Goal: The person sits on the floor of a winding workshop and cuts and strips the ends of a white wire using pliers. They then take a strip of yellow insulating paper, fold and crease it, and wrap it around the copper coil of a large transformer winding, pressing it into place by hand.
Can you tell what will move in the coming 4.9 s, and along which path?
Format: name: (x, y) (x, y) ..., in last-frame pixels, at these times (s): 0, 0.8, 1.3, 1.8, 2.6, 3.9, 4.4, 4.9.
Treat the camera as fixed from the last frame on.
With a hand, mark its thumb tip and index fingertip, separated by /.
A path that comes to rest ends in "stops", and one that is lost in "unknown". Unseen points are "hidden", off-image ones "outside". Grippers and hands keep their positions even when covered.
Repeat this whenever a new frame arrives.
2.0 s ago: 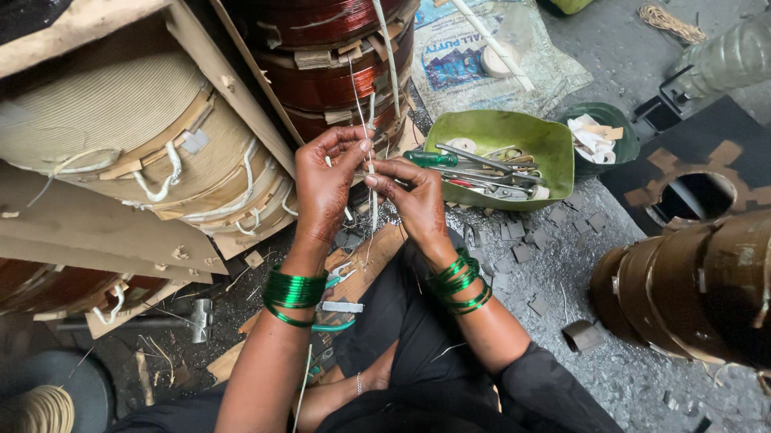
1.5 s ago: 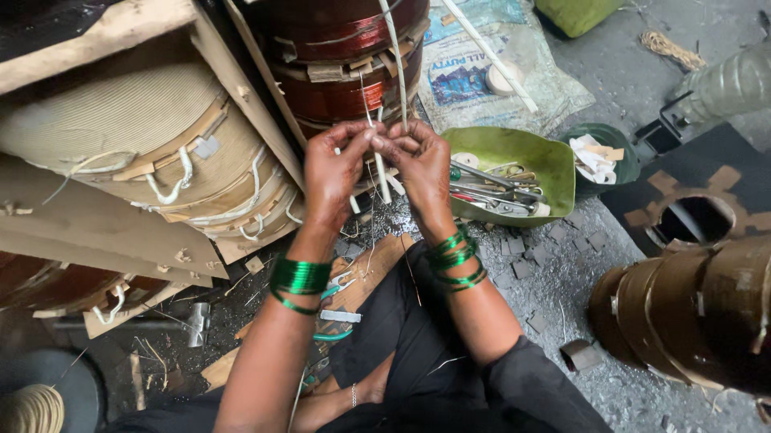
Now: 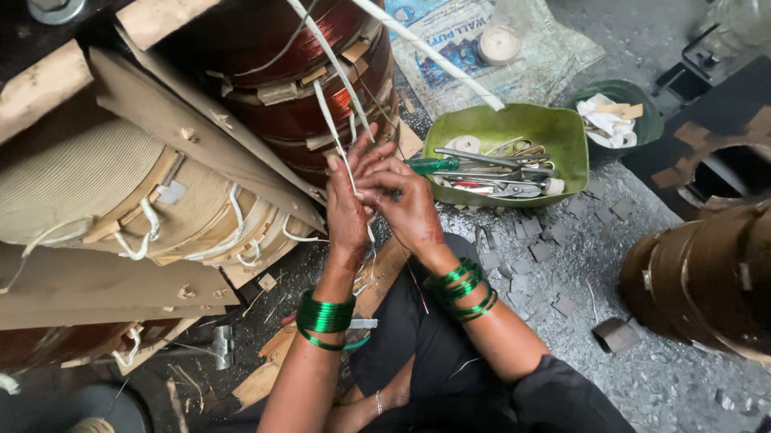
short white insulating sleeve: hidden hidden hidden hidden hidden (412, 173) (391, 131) (380, 111)
left hand: (332, 159)/(373, 135) (381, 135)/(385, 132) (383, 134)/(387, 132) (382, 135)/(386, 131) (378, 140)/(382, 133) (383, 135)/(393, 127) (374, 103)/(379, 99) (373, 95)/(365, 81)
right hand: (364, 198)/(360, 185) (403, 192)/(403, 177) (401, 188)/(404, 173) (401, 183)/(407, 170) (407, 177)/(415, 165) (398, 142)/(414, 129) (403, 157)/(403, 154) (415, 148)/(413, 160)

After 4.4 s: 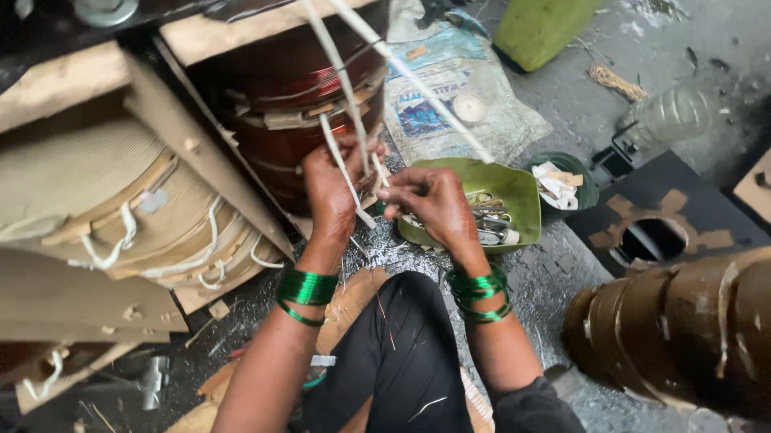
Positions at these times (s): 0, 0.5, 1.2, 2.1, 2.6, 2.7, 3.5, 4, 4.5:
short white insulating sleeve: (379, 170) (372, 150) (365, 140) (358, 120) hidden hidden hidden hidden hidden
long white-sleeved lead wire: (340, 70) (340, 70) (340, 70) (444, 60) (361, 67) stops
left hand: (367, 142)/(371, 140) (368, 136)/(360, 122) (348, 120)/(364, 129) (365, 35)/(394, 15) (340, 120)/(345, 109) (352, 129)/(352, 119) (345, 130)/(351, 126) (349, 124)/(352, 113) (335, 146)/(340, 143)
right hand: (388, 194)/(388, 191) (401, 187)/(397, 198) (393, 175)/(376, 178) (375, 148)/(362, 155) (368, 156)/(358, 162) (369, 154)/(357, 160) (365, 153)/(355, 159) (358, 133)/(347, 131) (357, 138)/(348, 130)

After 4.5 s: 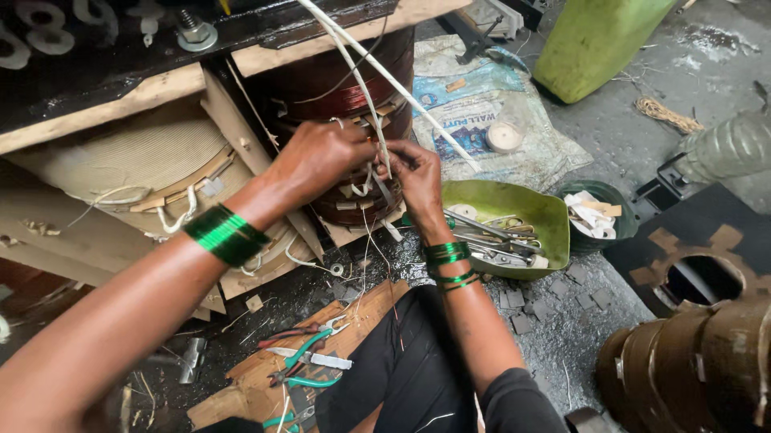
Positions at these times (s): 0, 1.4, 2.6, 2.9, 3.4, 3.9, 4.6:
long white-sleeved lead wire: (358, 78) (358, 78) (393, 105) (495, 82) (343, 116) stops
left hand: (361, 155)/(366, 153) (368, 139)/(378, 130) (369, 141)/(374, 132) (366, 139)/(376, 132) (364, 142)/(378, 132) (361, 141)/(375, 138) (369, 144)/(377, 134)
right hand: (384, 153)/(377, 145) (376, 151)/(387, 158) (406, 141)/(400, 139) (456, 134)/(461, 127) (382, 148)/(383, 154) (376, 166)/(391, 146) (378, 164)/(390, 143)

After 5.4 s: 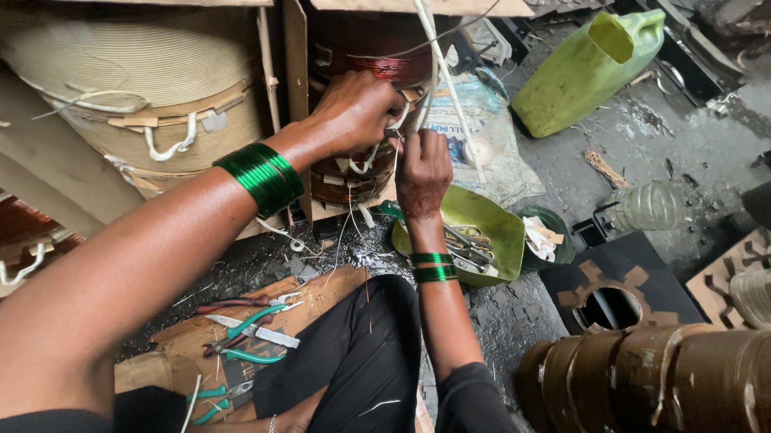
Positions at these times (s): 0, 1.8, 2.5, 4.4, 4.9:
teal-handled cutting pliers: (239, 340) (229, 331) (362, 175) (255, 343) (309, 387)
right hand: (392, 140)/(411, 145) (239, 338)/(241, 316) (347, 176)/(339, 176) (253, 359)/(258, 342) (294, 374)/(285, 372)

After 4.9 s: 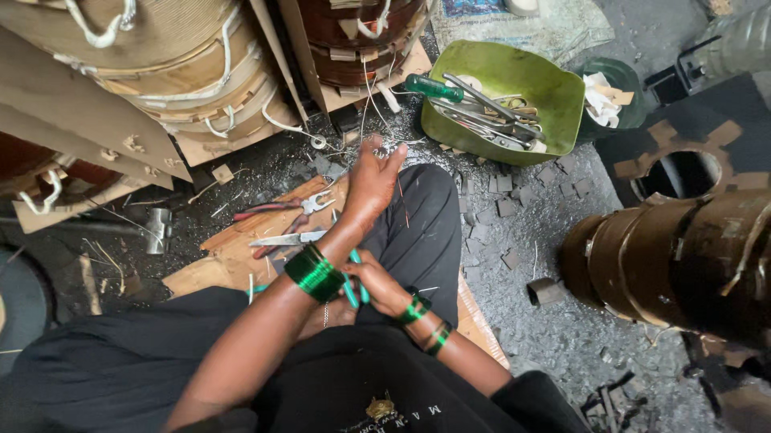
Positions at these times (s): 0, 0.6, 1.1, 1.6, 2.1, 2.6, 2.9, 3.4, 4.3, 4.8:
teal-handled cutting pliers: (354, 277) (379, 197) (383, 188) (331, 263) (309, 270) (276, 257) (286, 248) (257, 301) (258, 301) (272, 297)
long white sleeving strip: (251, 289) (251, 289) (231, 335) (217, 368) (158, 309) (119, 317) (117, 318) (60, 330) (87, 316) (83, 316)
left hand: (405, 139)/(382, 122) (342, 174)/(355, 174) (279, 191)/(276, 176) (246, 308)/(250, 292) (220, 271)/(223, 258) (201, 281)/(213, 253) (198, 283)/(212, 255) (165, 276)/(170, 244) (182, 265)/(180, 232) (179, 263)/(178, 230)
right hand: (339, 267)/(330, 266) (364, 211)/(359, 198) (361, 199)/(360, 203) (305, 281)/(310, 278) (295, 289)/(297, 271) (256, 281)/(242, 254) (269, 269)/(268, 253) (241, 321)/(217, 301) (242, 322)/(220, 304) (255, 321)/(250, 300)

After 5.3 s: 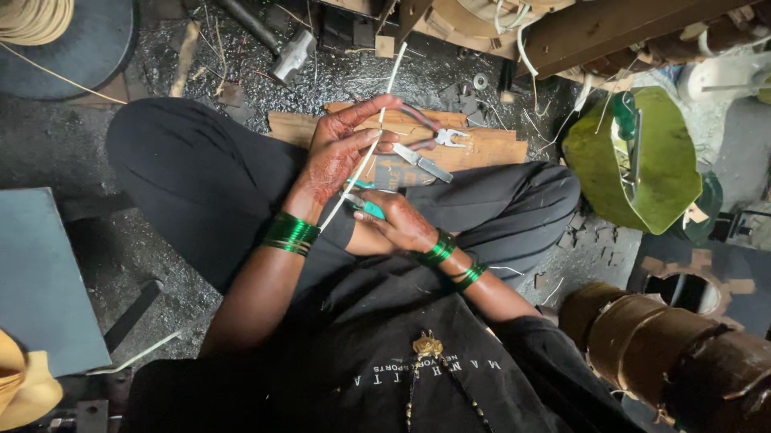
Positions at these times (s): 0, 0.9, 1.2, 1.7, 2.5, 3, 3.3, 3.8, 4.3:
teal-handled cutting pliers: (365, 204) (352, 201) (348, 198) (362, 203) (382, 169) stops
long white sleeving strip: (370, 149) (358, 155) (354, 146) (364, 148) (372, 171) hidden hidden hidden hidden
cut white sleeve piece: hidden hidden hidden hidden (417, 114) (556, 163) (542, 155) (546, 156) (560, 141)
left hand: (377, 135)/(388, 101) (365, 138)/(372, 102) (359, 130)/(362, 91) (372, 131)/(377, 90) (382, 148)/(398, 132) (512, 134)/(530, 138) (582, 111)/(580, 109) (574, 116)/(573, 114) (585, 107)/(586, 105)
right hand: (356, 219)/(353, 196) (354, 221)/(356, 197) (355, 220)/(355, 199) (366, 211)/(350, 191) (394, 178)/(413, 142) (549, 167)/(547, 159) (543, 151)/(560, 135) (542, 151)/(560, 133) (572, 121)/(579, 113)

